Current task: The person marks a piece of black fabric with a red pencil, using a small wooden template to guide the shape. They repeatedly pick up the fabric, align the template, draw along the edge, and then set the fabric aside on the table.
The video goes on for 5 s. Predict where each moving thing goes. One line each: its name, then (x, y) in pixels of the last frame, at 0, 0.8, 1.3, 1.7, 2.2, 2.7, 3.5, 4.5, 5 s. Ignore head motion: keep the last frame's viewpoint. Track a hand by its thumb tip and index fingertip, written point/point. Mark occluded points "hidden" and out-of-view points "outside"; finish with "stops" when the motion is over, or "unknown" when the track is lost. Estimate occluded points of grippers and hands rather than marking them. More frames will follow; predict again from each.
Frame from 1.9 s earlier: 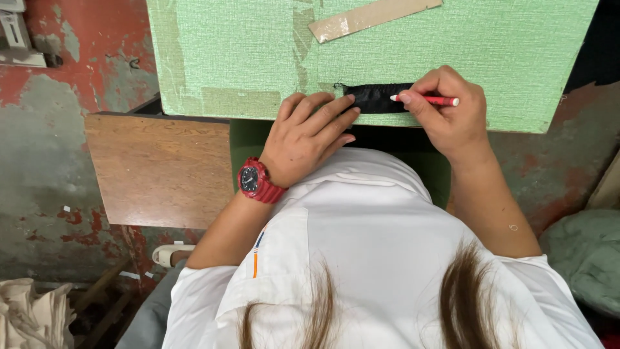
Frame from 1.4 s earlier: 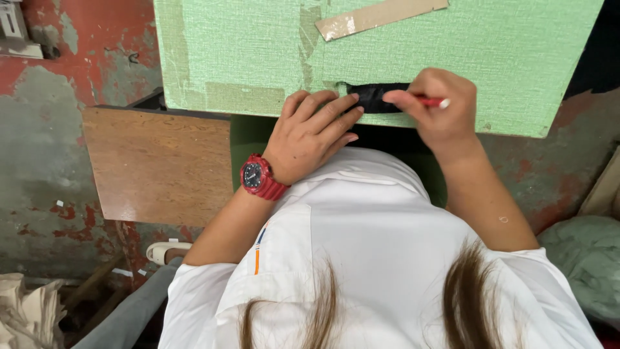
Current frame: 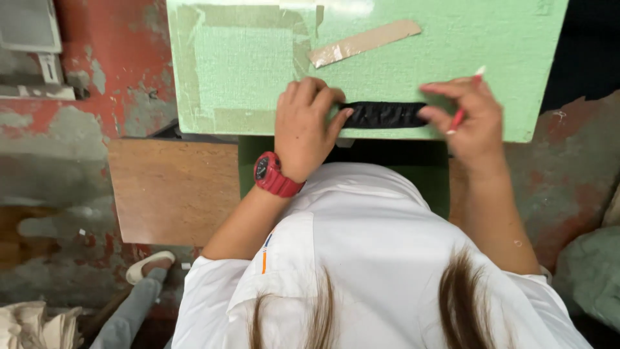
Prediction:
red pencil: (464, 105) outside outside outside outside (527, 75) (451, 121) (466, 137) (469, 128)
black fabric strip: (384, 115) outside outside stops
black fabric strip: hidden hidden hidden hidden hidden (335, 14) (382, 118) stops
left hand: (350, 109)/(340, 100) outside outside outside outside (313, 9)/(299, 8) (349, 121)/(357, 125) (352, 133)/(354, 131) (354, 134)/(355, 132)
right hand: (419, 113)/(425, 90) outside outside outside outside (495, 46)/(515, 13) (424, 115)/(418, 111) (425, 128)/(430, 123) (419, 128)/(436, 113)

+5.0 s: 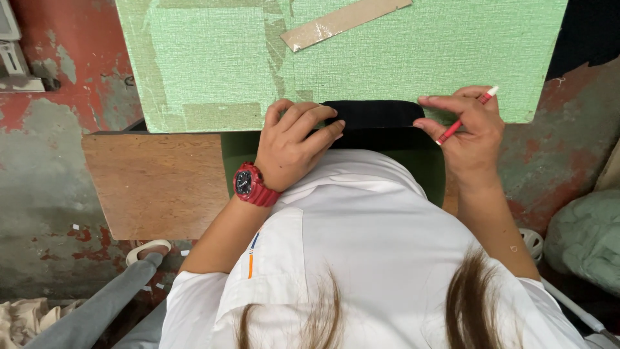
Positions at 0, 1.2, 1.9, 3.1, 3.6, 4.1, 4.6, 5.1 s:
red pencil: (466, 115) (471, 114) (498, 160) hidden outside (350, 8) (445, 86) (534, 86)
black fabric strip: (371, 113) (418, 127) (403, 156) hidden hidden hidden hidden hidden
black fabric strip: hidden hidden hidden hidden hidden (265, 65) (417, 87) (407, 105)
left hand: (340, 129)/(342, 126) (415, 135)/(415, 128) (407, 173)/(415, 171) (265, 76)/(260, 70) (269, 78)/(264, 74) (296, 69)/outside (417, 87)/(424, 81) (369, 125)/(374, 107)
right hand: (411, 117)/(429, 99) (425, 128)/(457, 109) (433, 146)/(467, 174) outside outside (300, 51)/(309, 32) (421, 84)/(434, 84) (477, 75)/(488, 79)

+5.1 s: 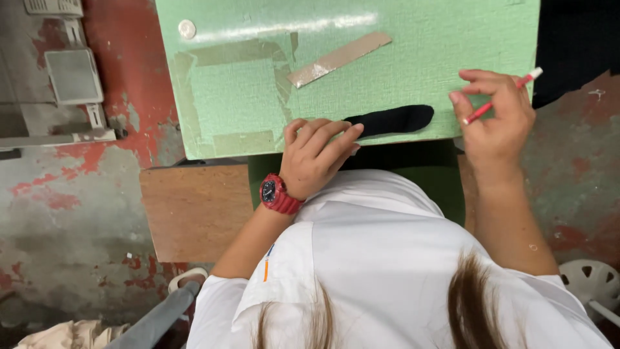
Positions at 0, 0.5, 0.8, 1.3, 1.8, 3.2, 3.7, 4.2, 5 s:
red pencil: (502, 96) (450, 148) (489, 138) (461, 144) (464, 130) (454, 97) (438, 102) (432, 98) (473, 118)
left hand: (358, 140)/(358, 125) (357, 149)/(357, 125) (365, 150)/(363, 125) (358, 146)/(358, 129) (349, 137)/(345, 136) (344, 124)/(331, 118) (349, 128)/(342, 128) (370, 142)/(382, 132) (347, 135)/(333, 116)
right hand: (450, 92)/(460, 95) (415, 150)/(425, 130) (445, 128)/(456, 120) (416, 143)/(427, 130) (418, 130)/(431, 123) (414, 115)/(430, 114) (414, 123)/(415, 120) (415, 121)/(407, 116) (426, 139)/(438, 125)

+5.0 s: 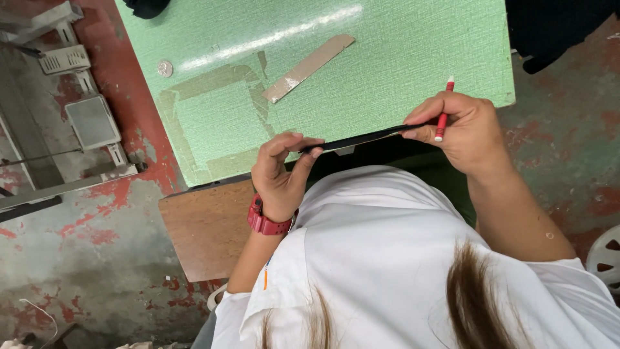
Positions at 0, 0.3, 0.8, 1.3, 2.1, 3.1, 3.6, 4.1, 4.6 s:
red pencil: (445, 110) (449, 111) (459, 113) (464, 132) (436, 147) (448, 143) (466, 138) (392, 76) (389, 69)
black fabric strip: (359, 139) (361, 142) (373, 145) (375, 139) (390, 112) (413, 124) (424, 125) (326, 125) (327, 122)
left hand: (318, 151)/(299, 136) (321, 152)/(303, 139) (324, 154)/(303, 141) (335, 131)/(320, 115) (372, 83)/(378, 72) (403, 107)/(412, 96) (411, 110)/(419, 107) (285, 140)/(283, 132) (314, 147)/(324, 126)
right hand: (402, 138)/(412, 122) (403, 141)/(416, 127) (413, 150)/(436, 131) (425, 144)/(429, 144) (422, 156)/(408, 149) (424, 145)/(421, 143) (441, 141)/(442, 136) (373, 110)/(379, 104) (367, 105)/(374, 93)

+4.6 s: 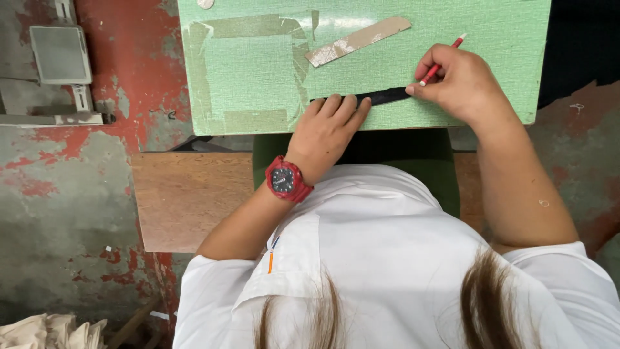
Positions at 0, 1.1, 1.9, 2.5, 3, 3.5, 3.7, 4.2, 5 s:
red pencil: (442, 60) (435, 37) (428, 46) (428, 47) (484, 54) (446, 90) (437, 92) (433, 98) (469, 80)
flat tan template: (358, 41) (368, 92) (370, 108) (373, 98) (392, 92) (390, 91) (387, 92) stops
left hand: (351, 119)/(368, 100) (379, 147)/(379, 99) (378, 138)/(369, 106) (399, 104)/(409, 85) (403, 99)/(408, 89) (401, 98)/(406, 89) (400, 97)/(405, 89) (398, 98)/(400, 93) (396, 98)/(398, 93)
right hand: (409, 92)/(420, 81) (408, 86)/(423, 67) (407, 93)/(418, 76) (409, 89)/(414, 74) (452, 63)/(450, 55) (422, 85)/(427, 95) (414, 87)/(423, 97) (411, 93)/(423, 101) (450, 73)/(446, 75)

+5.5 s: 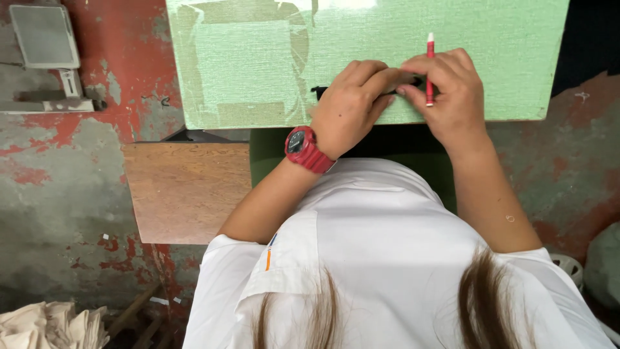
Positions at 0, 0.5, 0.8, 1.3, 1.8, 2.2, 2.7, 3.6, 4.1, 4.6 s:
red pencil: (430, 70) (362, 73) (339, 54) (454, 69) (440, 65) (431, 61) (427, 59) (338, 74) (335, 76) (336, 79)
flat tan template: (380, 84) (324, 79) (312, 84) (374, 65) (372, 82) (369, 77) (364, 82) (376, 83) stops
black fabric strip: (371, 89) (368, 85) (369, 83) (369, 83) (368, 76) (362, 79) (367, 73) stops
left hand: (388, 95)/(395, 72) (328, 92)/(327, 64) (325, 91)/(314, 61) (294, 100)/(299, 85) (312, 71)/(319, 66) (309, 59)/(317, 55) (323, 73)/(320, 72) (321, 71)/(317, 71) stops
right hand: (397, 83)/(408, 67) (336, 90)/(336, 75) (329, 75)/(330, 74) (420, 76)/(432, 77) (413, 79)/(418, 78) (408, 78)/(410, 77) (401, 77)/(405, 64) (320, 75)/(326, 80) stops

